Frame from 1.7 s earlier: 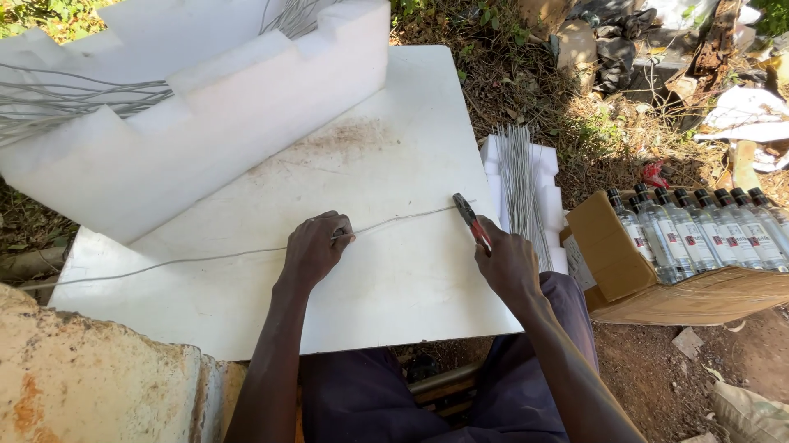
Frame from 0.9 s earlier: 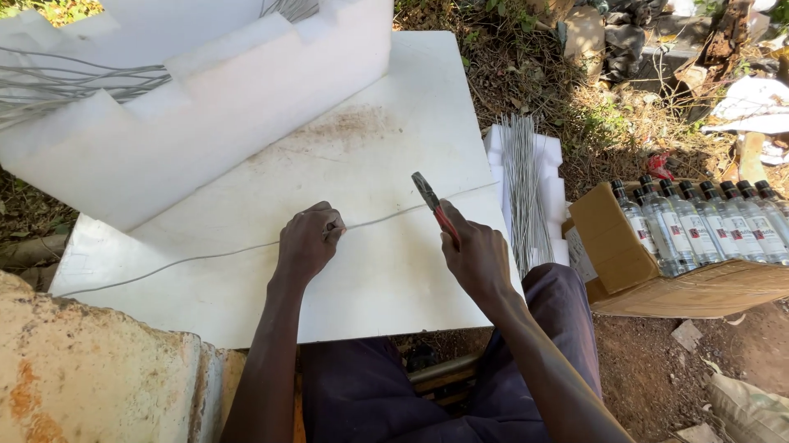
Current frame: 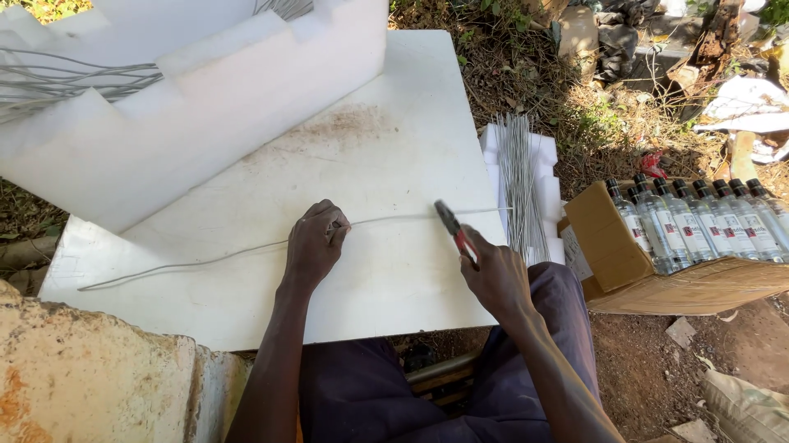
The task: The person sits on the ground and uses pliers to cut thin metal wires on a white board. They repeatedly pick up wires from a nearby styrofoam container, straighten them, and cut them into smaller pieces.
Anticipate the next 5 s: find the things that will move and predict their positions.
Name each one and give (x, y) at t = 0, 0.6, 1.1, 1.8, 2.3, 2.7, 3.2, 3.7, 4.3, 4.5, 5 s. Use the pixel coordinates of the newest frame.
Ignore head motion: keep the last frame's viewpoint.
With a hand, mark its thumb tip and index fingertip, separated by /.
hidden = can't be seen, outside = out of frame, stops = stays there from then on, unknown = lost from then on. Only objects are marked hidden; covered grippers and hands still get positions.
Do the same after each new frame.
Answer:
red-handled pliers: (457, 233) (453, 227) (463, 224) (466, 226) (475, 220) (467, 228) (473, 227) (451, 224) (458, 225) (467, 209) (461, 239)
long thin metal wire: (293, 239) (317, 234) (302, 233) (326, 237) (349, 238) (346, 238) (346, 238) (359, 239) stops
left hand: (347, 227)/(345, 231) (369, 225)/(367, 229) (367, 223)/(368, 228) (349, 231)/(351, 232) (372, 234)/(374, 234) (374, 237)/(374, 241) (376, 235)/(376, 237) (385, 233)/(386, 233) (384, 232)/(386, 234) (385, 233)/(387, 235) (381, 235)/(382, 228)
right hand: (466, 257)/(467, 226) (459, 256)/(460, 226) (464, 256)/(471, 224) (471, 256)/(473, 225) (475, 250)/(482, 217) (473, 259)/(474, 226) (473, 264)/(481, 229) (454, 260)/(459, 224) (464, 256)/(464, 220) (470, 247)/(471, 211) (461, 269)/(471, 236)

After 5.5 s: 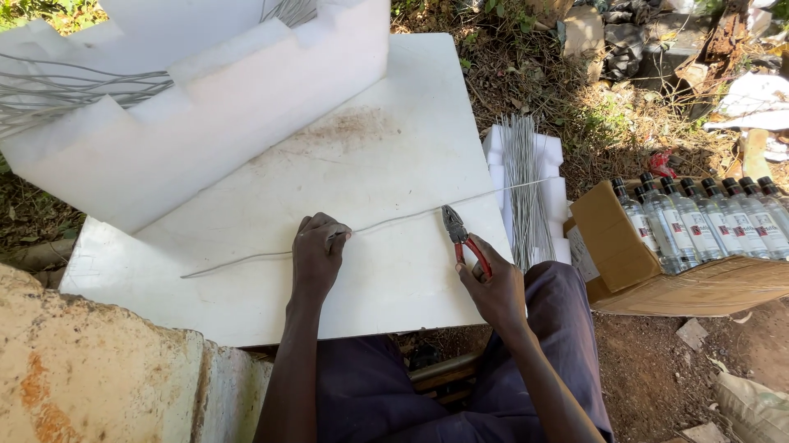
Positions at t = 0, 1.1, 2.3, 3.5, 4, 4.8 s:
red-handled pliers: (461, 237) (434, 217) (441, 222) (498, 209) (514, 184) (487, 213)
long thin metal wire: (367, 228) (373, 215) (363, 227) (345, 228) (319, 235) (335, 235)
left hand: (347, 234)/(349, 234) (349, 226)/(350, 228) (343, 233)/(345, 235) (317, 236)/(320, 237) (287, 242)/(292, 243) (313, 239)/(315, 240)
right hand: (463, 268)/(473, 236) (444, 245)/(441, 213) (452, 250)/(447, 218) (497, 239)/(506, 212) (510, 213)/(524, 184) (487, 241)/(494, 213)

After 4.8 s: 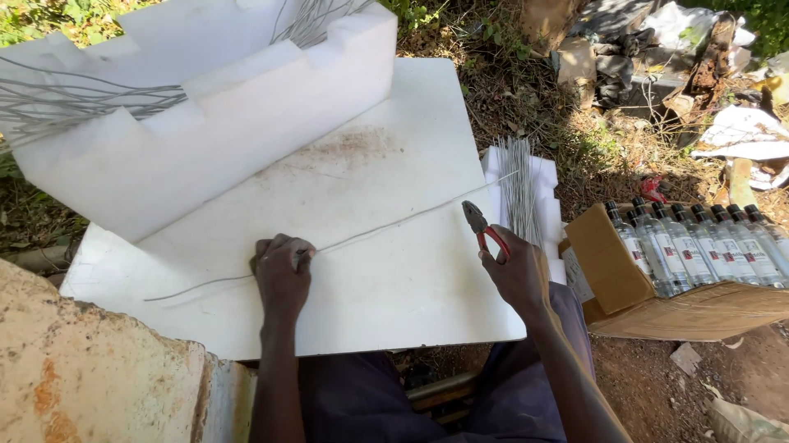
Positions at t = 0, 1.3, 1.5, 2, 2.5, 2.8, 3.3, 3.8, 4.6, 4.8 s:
red-handled pliers: (482, 229) (424, 226) (440, 211) (448, 242) (467, 238) (468, 234) (458, 237) (457, 232) (450, 246) (451, 246)
long thin metal wire: (333, 246) (384, 232) (383, 233) (389, 235) (449, 234) (452, 228) (445, 231) (441, 222) (447, 218) (454, 217)
left hand: (311, 250)/(313, 251) (299, 272)/(300, 276) (298, 272)/(299, 275) (315, 263)/(317, 268) (359, 250)/(359, 252) (358, 250)/(358, 256) (357, 252)/(357, 259) (359, 254)/(359, 261) (358, 253)/(356, 252) (341, 257)/(339, 259)
right hand: (482, 257)/(489, 229) (432, 255)/(433, 225) (444, 243)/(451, 212) (450, 266)/(460, 241) (470, 266)/(481, 241) (469, 264)/(479, 237) (464, 270)/(467, 242) (459, 264)/(466, 235) (452, 272)/(460, 245) (452, 272)/(460, 245)

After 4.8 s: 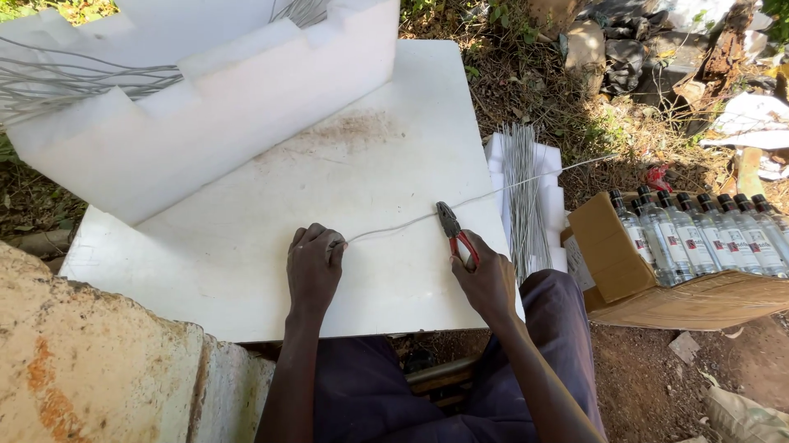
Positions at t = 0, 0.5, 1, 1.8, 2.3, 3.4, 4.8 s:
red-handled pliers: (455, 234) (455, 235) (439, 230) (424, 231) (429, 225) (454, 231) (470, 202)
long thin metal wire: (459, 204) (452, 204) (449, 204) (442, 198) stops
left hand: (344, 244)/(342, 245) (353, 249)/(347, 258) (352, 251)/(343, 267) (348, 245)/(349, 257) (342, 245)/(345, 257) (351, 251)/(351, 258) (343, 254)/(350, 246)
right hand: (456, 260)/(465, 233) (456, 262)/(466, 234) (447, 263)/(449, 229) (433, 258)/(432, 225) (437, 251)/(437, 218) (468, 238)/(461, 259) (480, 223)/(476, 192)

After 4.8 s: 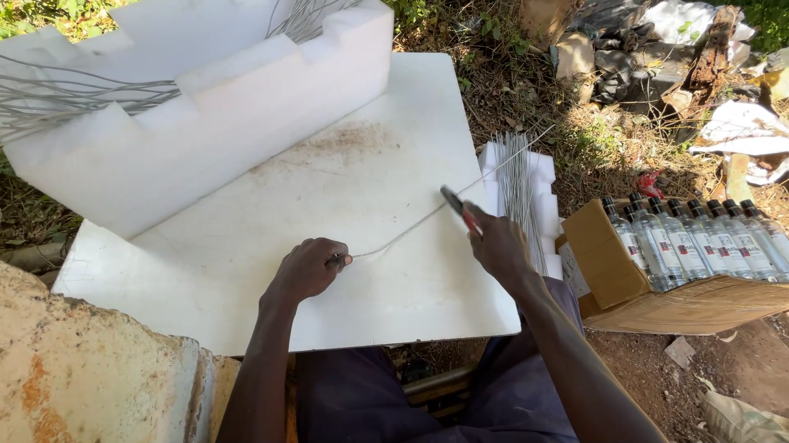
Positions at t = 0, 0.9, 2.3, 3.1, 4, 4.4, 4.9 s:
red-handled pliers: (464, 212) (475, 242) (480, 240) (478, 236) (473, 235) (472, 245) (465, 226)
long thin metal wire: (440, 208) (311, 66) (247, 245) (252, 247) stops
left hand: (338, 265)/(345, 257) (307, 249)/(323, 236) (390, 247)/(400, 252) (374, 232)/(376, 237) (372, 231)/(372, 238) (375, 234)/(372, 240) (376, 235)/(372, 243)
right hand: (473, 232)/(469, 202) (472, 263)/(478, 239) (477, 260)/(488, 240) (475, 265)/(486, 240) (470, 270)/(479, 241) (471, 275)/(480, 245) (466, 262)/(471, 230)

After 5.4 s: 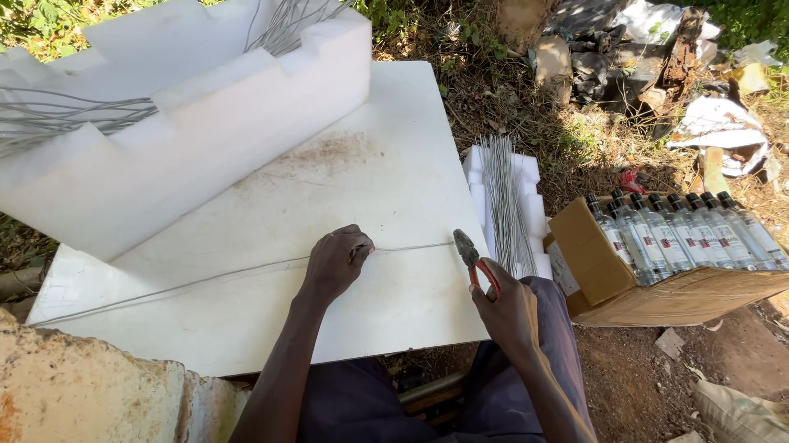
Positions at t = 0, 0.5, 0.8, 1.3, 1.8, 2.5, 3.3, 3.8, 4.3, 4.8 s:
red-handled pliers: (472, 260) (470, 232) (450, 246) (451, 243) (446, 244) (428, 245) (414, 244) (413, 254) (418, 254) (401, 259)
long thin metal wire: (244, 269) (257, 292) (220, 276) (209, 272) (251, 279) (268, 267) (272, 265) (272, 264) (280, 267) (270, 266)
left hand: (369, 249)/(370, 253) (369, 264)/(367, 273) (366, 257)/(364, 269) (372, 254)/(371, 264) (378, 256)/(377, 259) (357, 246)/(359, 247) (354, 245)/(351, 254) (357, 245)/(353, 254) (349, 249)/(349, 253) (351, 251)/(350, 254)
right hand: (474, 287)/(481, 259) (473, 264)/(480, 233) (458, 270)/(461, 240) (460, 270)/(459, 240) (454, 273)/(453, 245) (434, 278)/(439, 244) (422, 279)/(422, 245) (422, 281)/(423, 249) (427, 284)/(428, 254) (409, 288)/(407, 256)

